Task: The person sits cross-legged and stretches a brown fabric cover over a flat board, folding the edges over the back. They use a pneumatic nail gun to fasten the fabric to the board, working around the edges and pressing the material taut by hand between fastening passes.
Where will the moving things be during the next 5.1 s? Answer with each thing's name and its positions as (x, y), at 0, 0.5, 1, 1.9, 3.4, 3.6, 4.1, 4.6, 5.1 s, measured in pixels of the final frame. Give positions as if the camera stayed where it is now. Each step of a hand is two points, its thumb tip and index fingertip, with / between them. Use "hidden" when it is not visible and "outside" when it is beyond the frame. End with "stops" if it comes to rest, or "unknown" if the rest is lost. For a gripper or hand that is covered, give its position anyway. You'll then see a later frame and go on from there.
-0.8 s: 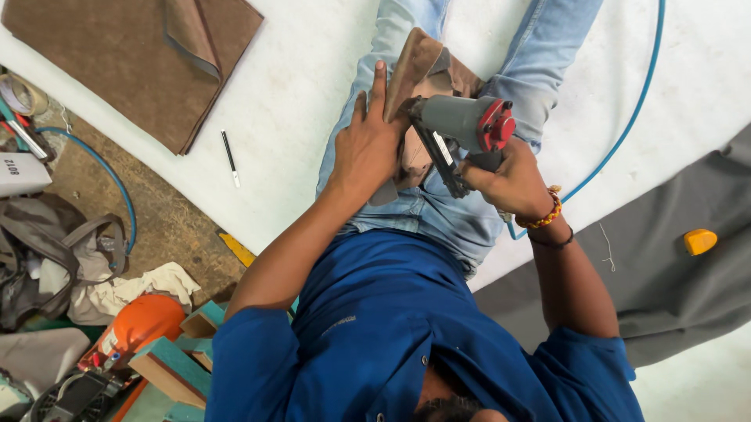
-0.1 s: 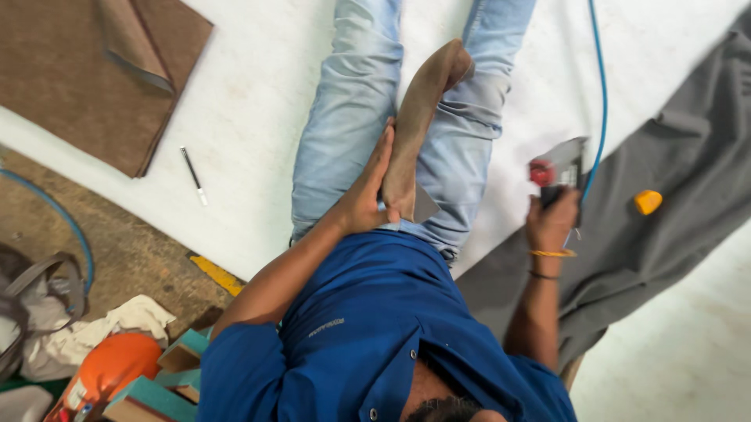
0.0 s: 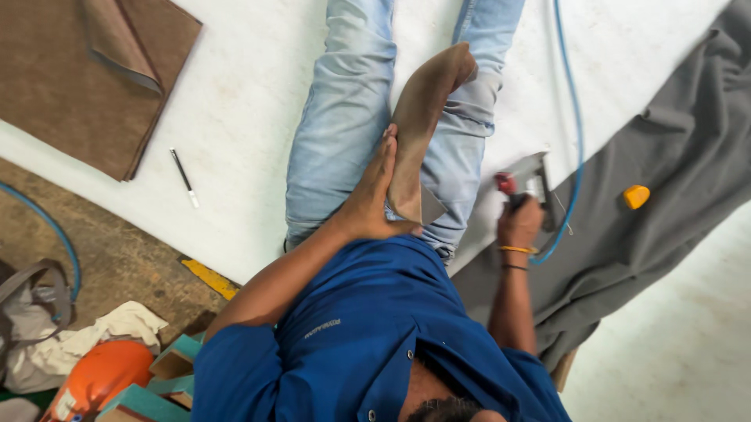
pneumatic nail gun: (524, 186) (510, 194) stops
board covered in brown fabric: (420, 129) (445, 107) (440, 119) (419, 94) (431, 160) (424, 156) (407, 148) (434, 144) (446, 161)
left hand: (412, 217)/(389, 137) (430, 171)/(421, 120) (442, 197)/(431, 142) (477, 102)/(450, 93) (487, 81)/(448, 49) (467, 67)/(439, 77) (410, 58)/(409, 86) (451, 64)/(447, 90) (494, 83)/(475, 102)
right hand: (506, 201)/(522, 193) (497, 198)/(496, 194) (451, 209)/(459, 198) (444, 129)/(449, 115) (472, 83)/(436, 71) (464, 83)/(434, 72) (444, 113)/(439, 76) (431, 138)/(483, 79) (452, 148)/(506, 109)

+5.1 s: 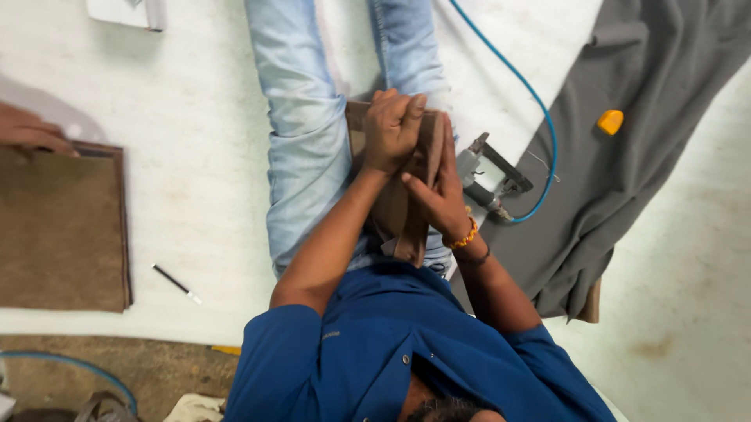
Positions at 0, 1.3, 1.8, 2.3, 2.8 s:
left hand: (422, 97)/(411, 117) (418, 144)/(406, 156) (424, 131)/(429, 133) (435, 116)/(432, 124) (449, 106)/(444, 121)
right hand: (406, 175)/(445, 114) (408, 190)/(430, 124) (411, 189)/(439, 124) (473, 169)/(489, 143) (490, 193)/(499, 174)

